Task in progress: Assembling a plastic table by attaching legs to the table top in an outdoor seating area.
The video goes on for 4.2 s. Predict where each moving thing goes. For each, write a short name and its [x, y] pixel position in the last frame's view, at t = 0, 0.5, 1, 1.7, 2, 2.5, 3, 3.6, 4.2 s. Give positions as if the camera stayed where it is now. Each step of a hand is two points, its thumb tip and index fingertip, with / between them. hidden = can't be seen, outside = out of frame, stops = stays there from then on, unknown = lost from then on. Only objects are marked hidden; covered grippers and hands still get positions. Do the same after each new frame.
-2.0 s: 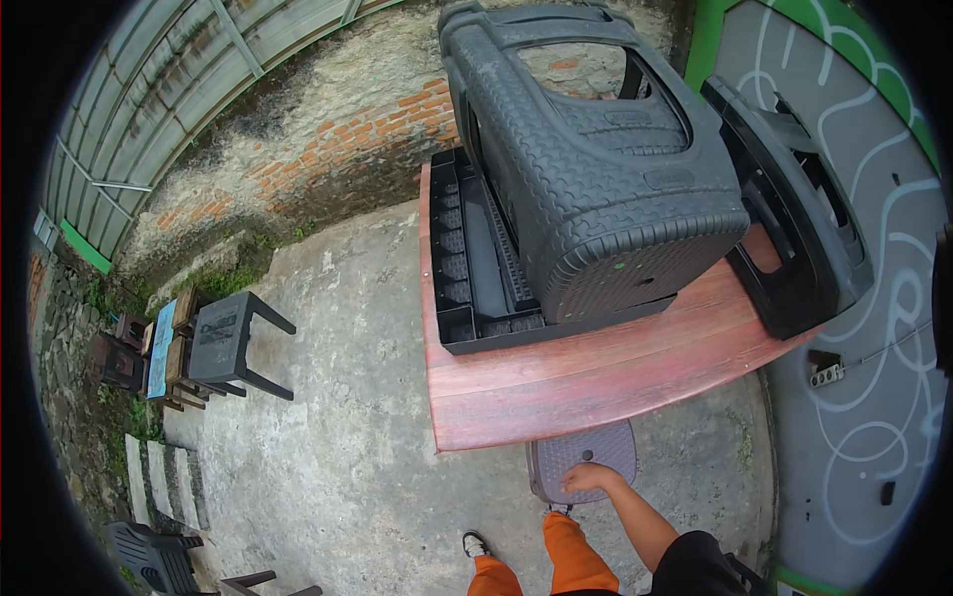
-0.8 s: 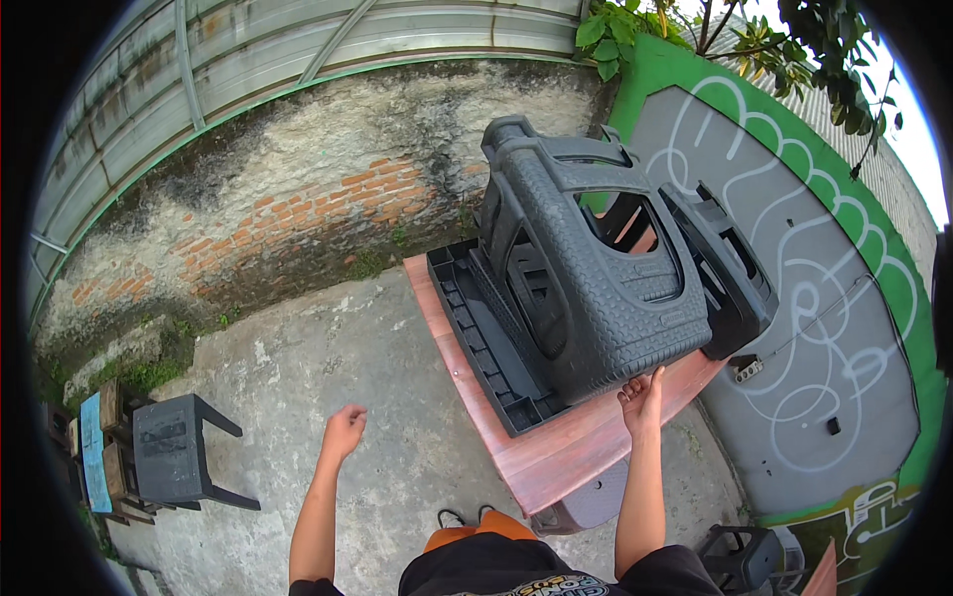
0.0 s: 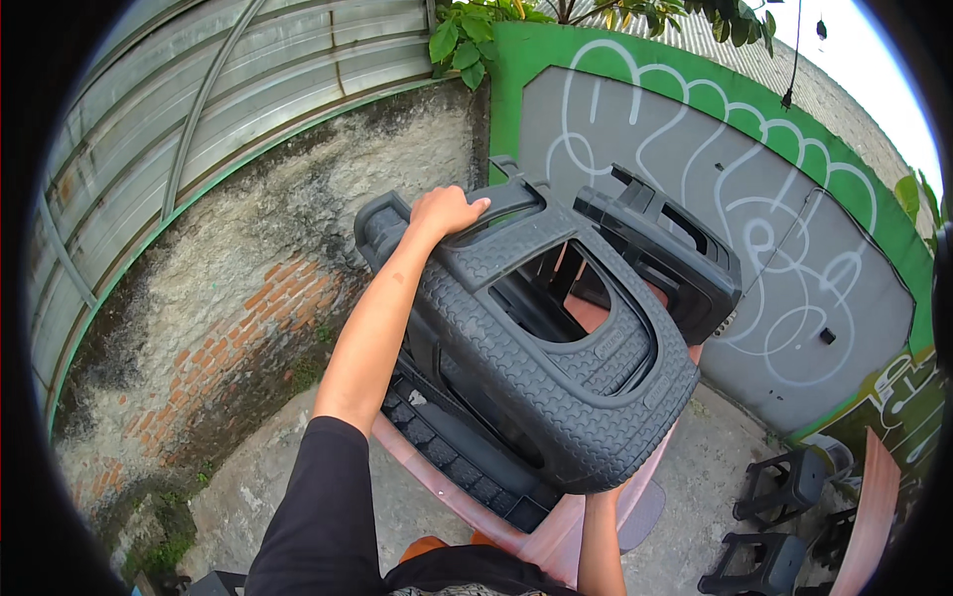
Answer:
dark woven-pattern plastic stool with green spots: [551, 343] [484, 330] [271, 386] [313, 498] [310, 505] [266, 493] [214, 359] [292, 284] [362, 283]
black plastic stool with grooved seat: [499, 283] [403, 259] [184, 392] [295, 529] [302, 537] [304, 528] stops
left hand: [490, 207]/[457, 203] [318, 154]/[298, 162] [102, 417]/[114, 425] [303, 565]/[316, 564] [313, 562]/[318, 561] [308, 547]/[287, 546] [250, 441]/[226, 434] [310, 374]/[289, 356] [294, 340]/[299, 334]
right hand: [634, 439]/[637, 424] [618, 452]/[603, 428] [428, 424]/[423, 407] [307, 463]/[314, 449] [306, 506]/[313, 489] [256, 486]/[264, 467] [187, 346]/[205, 314] [291, 310]/[308, 280] [365, 328]/[380, 310]

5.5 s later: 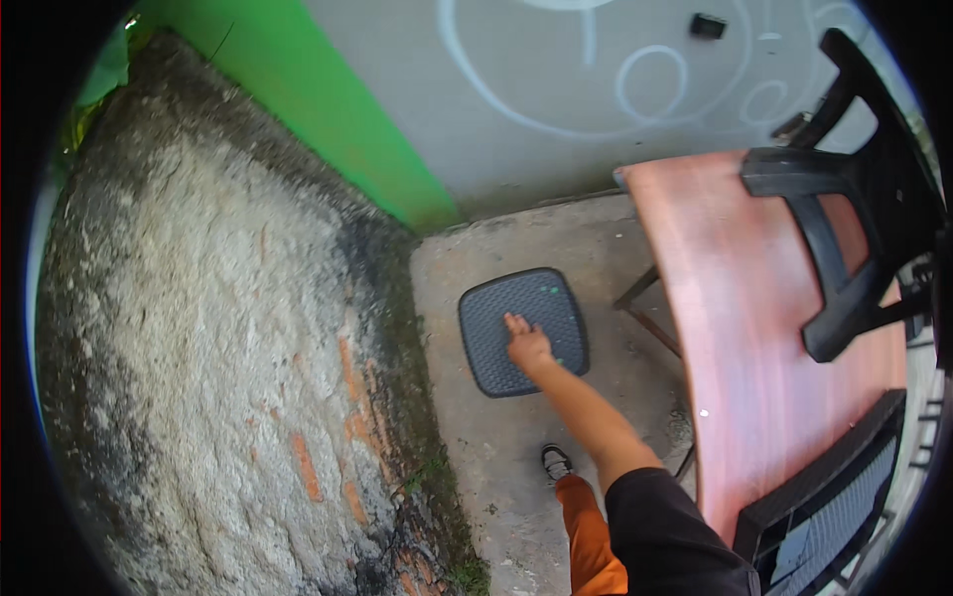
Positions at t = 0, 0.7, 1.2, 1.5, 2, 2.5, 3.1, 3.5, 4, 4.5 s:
dark woven-pattern plastic stool with green spots: [523, 331] [530, 389] stops
black plastic stool with grooved seat: [864, 201] [853, 195] [847, 225] [843, 237] [805, 262] [838, 250] [847, 243] [928, 262] hidden hidden
black plastic stool with grooved seat: [841, 194] [841, 196] [836, 228] [836, 248] [790, 271] [750, 292] [443, 331] [347, 302] [627, 73] [860, 242]
black plastic stool with grooved seat: [819, 186] [824, 198] [818, 231] [814, 255] [754, 277] [701, 305] [377, 340] [290, 300] [478, 43] [838, 223]
left hand: outside [431, 466]/[431, 452] [547, 374]/[557, 359] [856, 314]/[847, 284] [886, 253]/[869, 224] [807, 285]/[783, 229] [194, 327]/[235, 251] [180, 182]/[212, 142] unknown

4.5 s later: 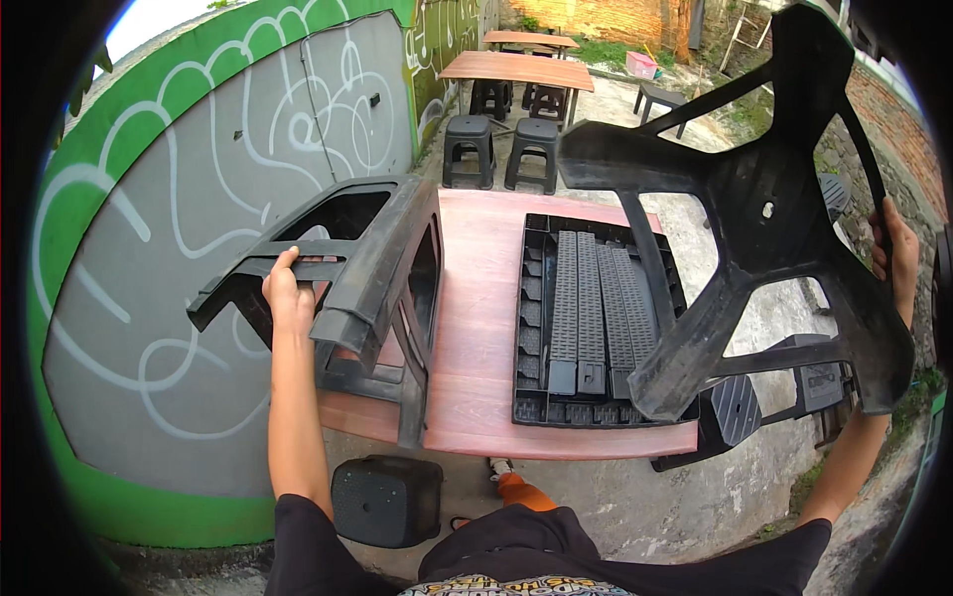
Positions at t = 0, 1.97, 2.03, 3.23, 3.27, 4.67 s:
black plastic stool with grooved seat: [752, 223] [811, 324] [826, 335] [624, 586] [614, 588] [536, 523]
black plastic stool with grooved seat: [350, 291] [364, 268] stops
black plastic stool with grooved seat: [331, 310] [353, 301] stops
left hand: [294, 247]/[297, 246] outside outside outside outside [668, 580]/[650, 586]

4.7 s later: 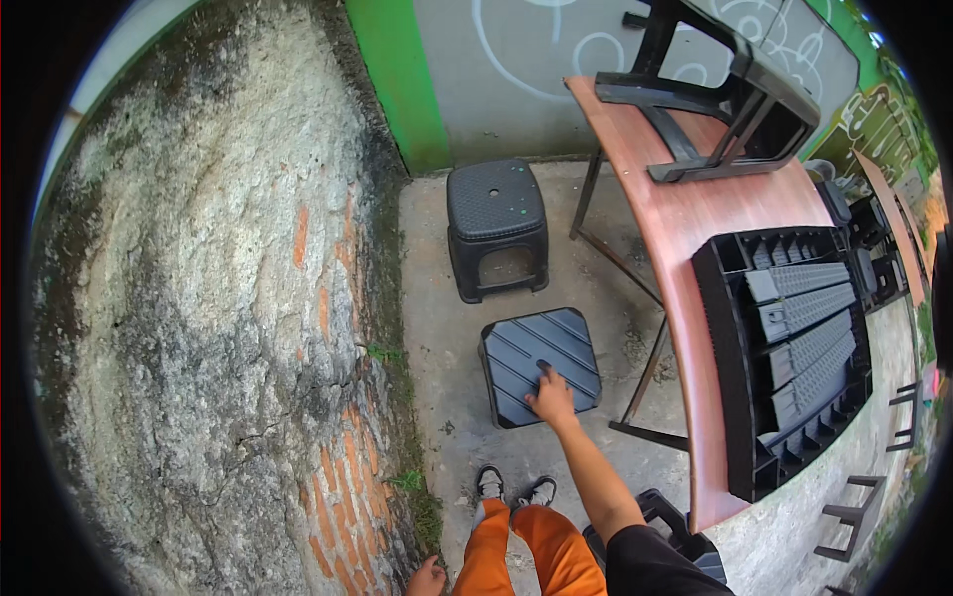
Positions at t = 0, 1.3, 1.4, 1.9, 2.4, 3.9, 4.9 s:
black plastic stool with grooved seat: [539, 367] [659, 384] [659, 384] hidden hidden hidden hidden
left hand: [444, 569]/[434, 550] [697, 391]/[673, 369] [692, 395]/[669, 379] [831, 350]/[821, 342] [851, 302]/[845, 297] [830, 101]/[824, 95] [743, 64]/[742, 90]
right hand: [527, 401]/[539, 386] [867, 403]/[864, 397] [857, 393]/[854, 387] [872, 412]/[870, 407] [889, 325]/[887, 319] [786, 113]/[779, 117] [754, 118]/[756, 124]

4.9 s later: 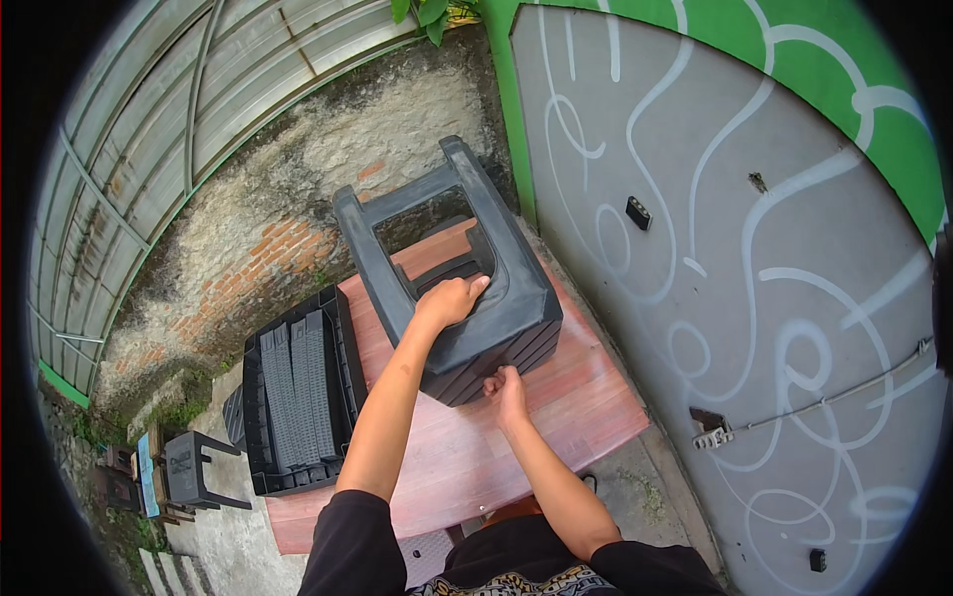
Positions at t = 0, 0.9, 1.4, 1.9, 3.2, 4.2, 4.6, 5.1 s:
black plastic stool with grooved seat: [459, 283] [503, 333] [544, 385] [575, 445] [660, 585] [584, 487] [573, 478] [573, 478]
black plastic stool with grooved seat: [442, 256] [454, 268] [447, 304] [467, 385] [467, 385] [467, 385] [467, 385] [455, 407]
left hand: [488, 279]/[468, 300] [519, 340]/[516, 320] [497, 380]/[491, 361] [485, 533]/[442, 490] outside outside outside outside
right hand: [503, 367]/[499, 372] [555, 426]/[552, 429] [595, 505]/[594, 505] [640, 570]/[643, 572] outside [568, 505]/[569, 503] [511, 521]/[505, 505] [469, 488]/[418, 431]

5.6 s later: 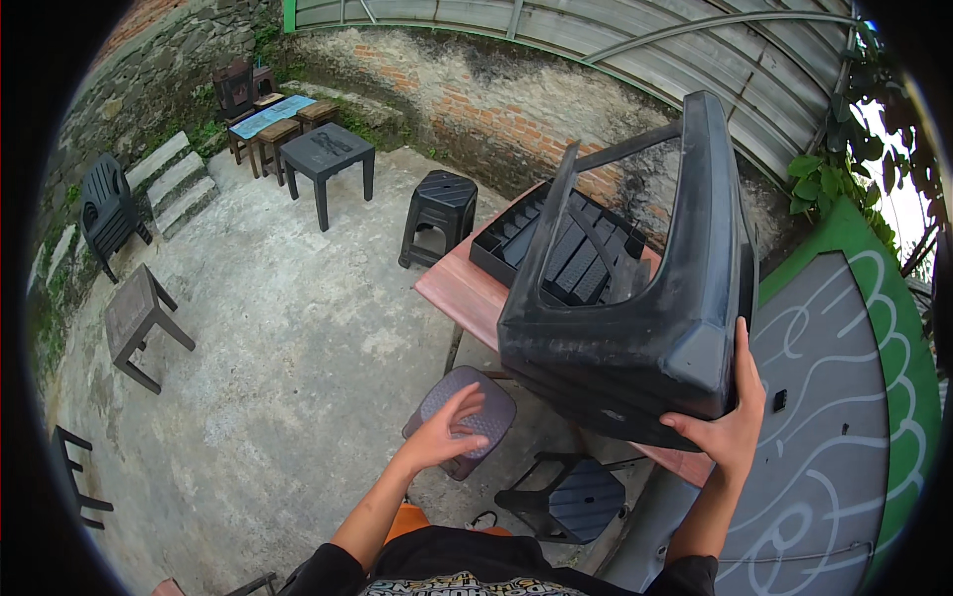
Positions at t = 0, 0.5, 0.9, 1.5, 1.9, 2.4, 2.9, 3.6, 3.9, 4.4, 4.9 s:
black plastic stool with grooved seat: [438, 218] [438, 218] [438, 218] [438, 218] [438, 218] [438, 218] [438, 218] [447, 214] [449, 224] [449, 166] [427, 118]
black plastic stool with grooved seat: [633, 291] [357, 260] [398, 158] [444, 153] [452, 161] [459, 178] [457, 190] [450, 222] [455, 233] [454, 174] [441, 125]
left hand: [485, 443]/[475, 389] [303, 365]/[292, 326] [323, 165]/[318, 142] [419, 125]/[411, 117] [431, 134]/[426, 132] [444, 155]/[436, 159] [441, 179]/[432, 179] [424, 205]/[425, 219] [424, 215]/[426, 226] [431, 156]/[431, 168] [425, 105]/[424, 116]
right hand: [663, 421]/[742, 320] [396, 312]/[461, 219] [437, 136]/[460, 129] [480, 137]/[490, 145] [484, 145]/[488, 154] [487, 166]/[491, 178] [482, 185]/[487, 197] unknown

